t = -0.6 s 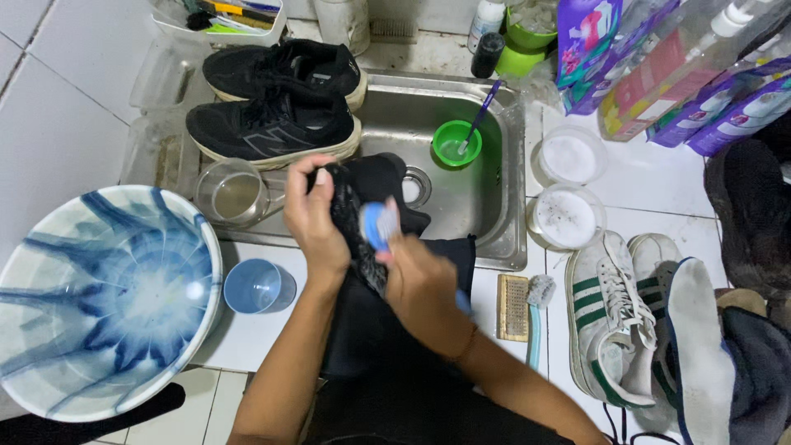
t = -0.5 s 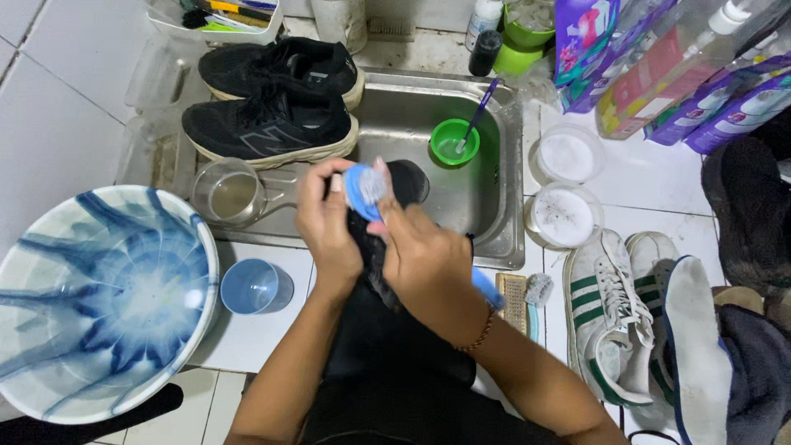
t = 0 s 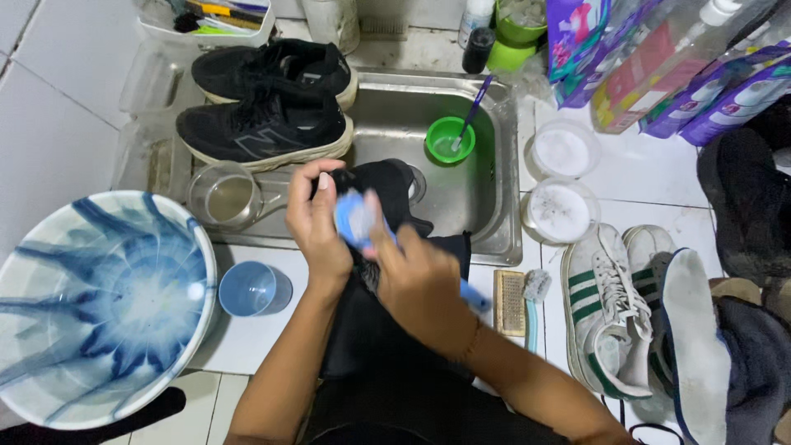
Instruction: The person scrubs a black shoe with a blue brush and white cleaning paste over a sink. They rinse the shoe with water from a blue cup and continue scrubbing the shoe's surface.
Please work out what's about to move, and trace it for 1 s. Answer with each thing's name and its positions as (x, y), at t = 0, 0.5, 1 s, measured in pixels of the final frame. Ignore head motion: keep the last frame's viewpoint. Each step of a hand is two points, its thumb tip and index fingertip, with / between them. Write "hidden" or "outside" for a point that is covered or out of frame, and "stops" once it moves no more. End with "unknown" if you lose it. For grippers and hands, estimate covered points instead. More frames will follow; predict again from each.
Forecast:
blue scrub brush: (398, 250) (397, 276) (400, 261)
left hand: (323, 178)/(339, 167) (310, 180)/(318, 168) (311, 184)/(321, 176)
right hand: (373, 255)/(374, 226) (375, 277)/(374, 262) (376, 266)/(373, 251)

